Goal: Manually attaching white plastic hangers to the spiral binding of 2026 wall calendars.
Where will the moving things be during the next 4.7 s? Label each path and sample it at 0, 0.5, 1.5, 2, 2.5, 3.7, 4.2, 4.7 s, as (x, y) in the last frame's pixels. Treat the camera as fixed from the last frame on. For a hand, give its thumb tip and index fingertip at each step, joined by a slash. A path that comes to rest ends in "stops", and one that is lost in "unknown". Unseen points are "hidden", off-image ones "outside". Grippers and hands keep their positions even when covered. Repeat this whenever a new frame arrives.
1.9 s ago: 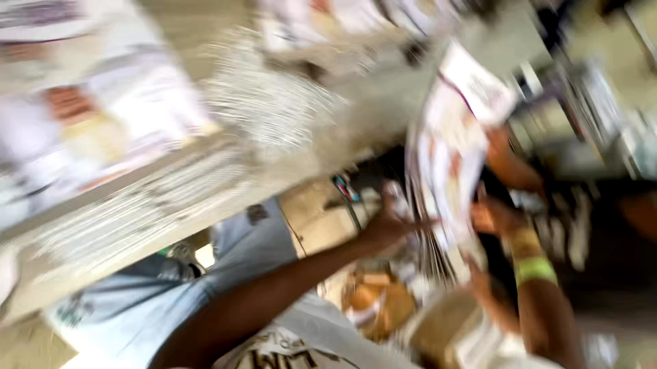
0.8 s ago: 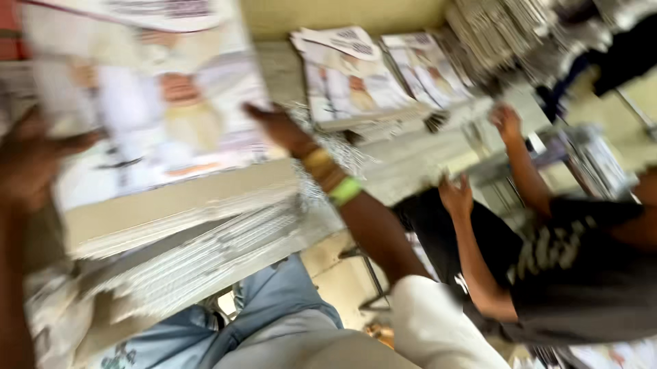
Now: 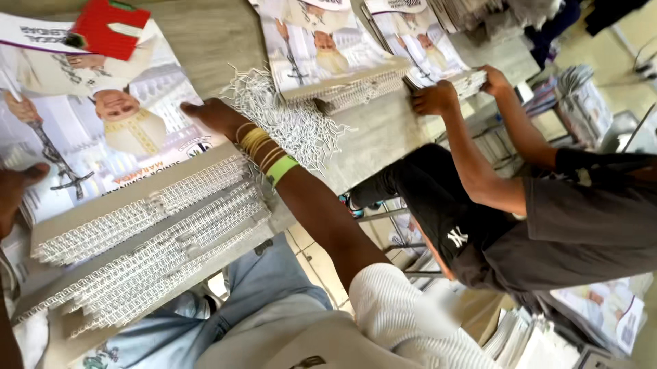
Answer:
stack of spiral-bound calendars: (103, 133) (114, 130) (124, 128) (100, 147) (135, 133) stops
stack of spiral-bound calendars: (421, 46) (421, 46) (421, 46) (421, 46) (421, 46) (421, 46) (443, 177) (409, 169)
flat red pouch: (110, 28) (110, 28) outside hidden hidden hidden hidden hidden
left hand: (38, 163)/(19, 159) (35, 174)/outside (19, 176)/(5, 161) (12, 174)/outside (125, 202)/(111, 179) (413, 247)/(400, 235) (447, 201)/(430, 210) (388, 219)/(376, 200)
right hand: (174, 103)/(199, 115) (163, 55)/(186, 68) outside outside (382, 132)/(378, 128) (493, 151)/(486, 145) (475, 164)/(476, 139) (446, 148)/(441, 147)

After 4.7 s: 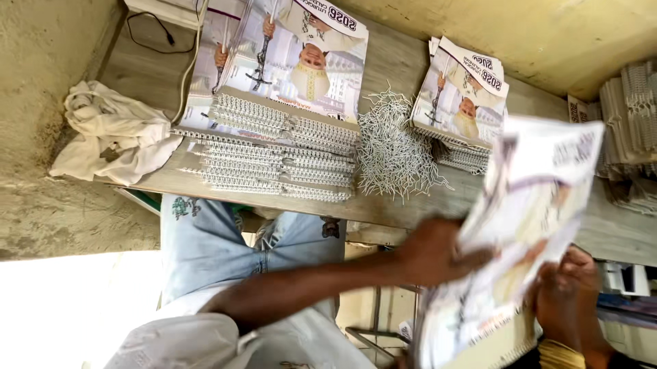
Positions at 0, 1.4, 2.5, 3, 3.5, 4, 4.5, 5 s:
stack of spiral-bound calendars: (513, 246) (311, 113) (292, 97) (292, 97) hidden hidden hidden hidden
white calendar hanger: hidden hidden hidden (414, 163) (298, 193) (289, 192) (253, 191) (278, 195)
left hand: (494, 253)/(480, 241) (260, 146)/(265, 123) (263, 180)/(272, 173) (271, 183)/(273, 178) (238, 190)/(248, 187) (238, 190)/(246, 189) (222, 179)/(228, 182) (266, 194)/(264, 203)
right hand: (552, 260)/(545, 258) (409, 188)/(412, 185) (413, 166)/(410, 163) (418, 164)/(418, 156) (319, 189)/(307, 190) (303, 190)/(303, 195) (264, 193)/(264, 196) (277, 191)/(280, 196)

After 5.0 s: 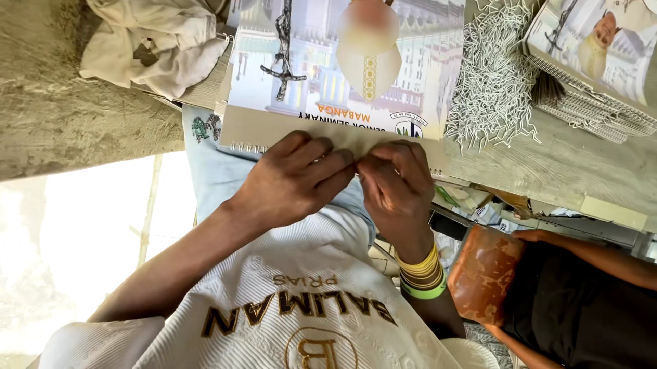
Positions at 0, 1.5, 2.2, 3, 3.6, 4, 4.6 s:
2026 wall calendar: (344, 62) (340, 59) (349, 59) (351, 70) (344, 62) (333, 30) (342, 19)
white calendar hanger: (357, 161) (361, 148) (366, 152) (374, 146) (371, 149) (380, 149) (355, 125)
left hand: (348, 166)/(341, 173) (348, 144)/(345, 150) (370, 161)/(360, 151) (368, 142)/(361, 144) (371, 162)/(364, 157) (325, 127)/(371, 125) (330, 135)/(349, 98)
right hand: (356, 155)/(359, 162) (362, 145)/(362, 152) (366, 155)/(373, 163) (374, 155)/(383, 158) (362, 156)/(373, 155) (364, 145)/(378, 142) (367, 136)/(383, 143)

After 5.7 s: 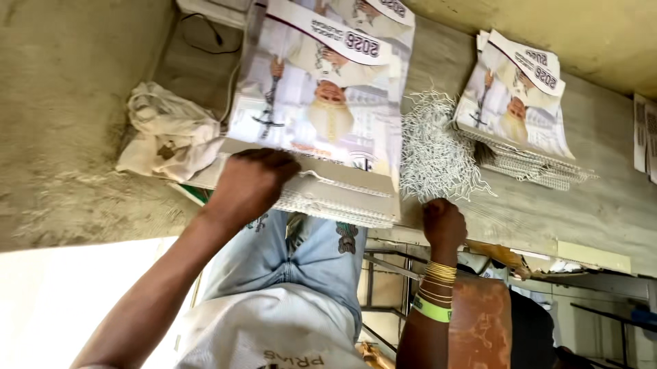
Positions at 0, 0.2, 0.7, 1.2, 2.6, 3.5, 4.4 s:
2026 wall calendar: (318, 97) (305, 90) (306, 141) stops
2026 wall calendar: hidden hidden hidden hidden (265, 179) (285, 193) (287, 187)
white calendar hanger: hidden hidden (336, 204) (308, 185) hidden (314, 206) hidden
left hand: (281, 169)/(291, 172) (271, 146)/(278, 153) (281, 197)/(280, 193) (275, 198)/(282, 196) (272, 211)/(273, 203) (277, 227)/(274, 209) (271, 222)/(281, 216)
right hand: (423, 208)/(428, 210) (435, 209)/(436, 209) (363, 211)/(352, 204) (330, 198)/(320, 191) (306, 216)/(320, 187) (315, 202)/(316, 203) (318, 187)/(323, 190)

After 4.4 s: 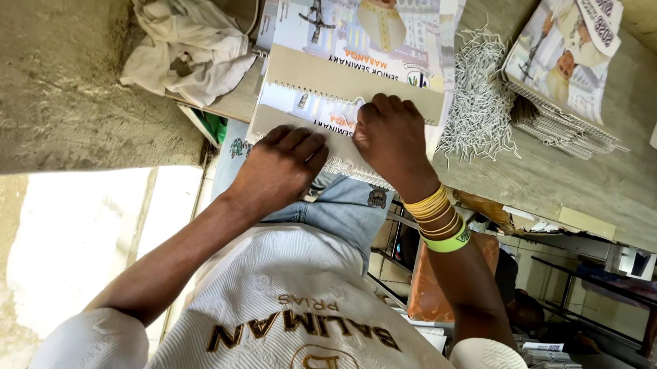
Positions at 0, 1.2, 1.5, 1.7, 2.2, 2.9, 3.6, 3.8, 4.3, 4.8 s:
2026 wall calendar: (334, 118) (363, 124) (365, 123) (364, 122) (364, 120) (372, 119) (374, 115) (376, 118) (372, 110) (381, 113)
white calendar hanger: hidden (384, 155) (377, 155) (367, 155) (377, 152) (365, 148) (384, 155) (379, 156) (398, 148) (368, 112)
left hand: (313, 156)/(323, 150) (333, 137)/(331, 142) (337, 139)/(333, 141) (339, 139)/(334, 141) (343, 135)/(338, 137) (351, 129)/(345, 136) (376, 139)/(371, 152) (375, 136)/(368, 147) (401, 164)/(398, 135) (336, 142)/(338, 149)
right hand: (365, 121)/(370, 126) (399, 154)/(402, 161) (392, 156)/(396, 163) (384, 156)/(387, 163) (393, 156)/(396, 163) (370, 148)/(379, 146) (392, 146)/(391, 152) (385, 147)/(388, 152) (396, 143)/(409, 147) (459, 164)/(461, 168)

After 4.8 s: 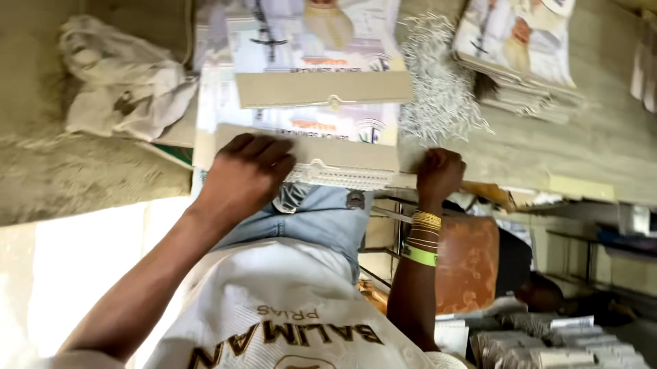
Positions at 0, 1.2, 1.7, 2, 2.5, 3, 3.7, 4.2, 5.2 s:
2026 wall calendar: (308, 123) (284, 118) stops
2026 wall calendar: hidden (296, 153) (288, 149) (280, 150) (293, 146) (289, 145) (282, 129) (297, 141) (297, 124)
white calendar hanger: hidden (343, 166) (311, 158) (292, 159) (320, 165) (329, 161) (330, 156) (310, 142) (310, 142)
left hand: (279, 159)/(284, 165) (273, 155)/(277, 157) (276, 150)/(274, 157) (260, 146)/(259, 155) (306, 160)/(303, 168) (310, 150)/(311, 155) (337, 166)/(325, 146) (271, 155)/(287, 151) (288, 130)/(270, 160)
right hand: (430, 155)/(433, 159) (373, 160)/(368, 163) (326, 161)/(328, 165) (307, 164)/(308, 170) (323, 160)/(323, 160) (328, 153)/(327, 157) (330, 150)/(329, 151) (349, 164)/(359, 154) (452, 136)/(447, 135)

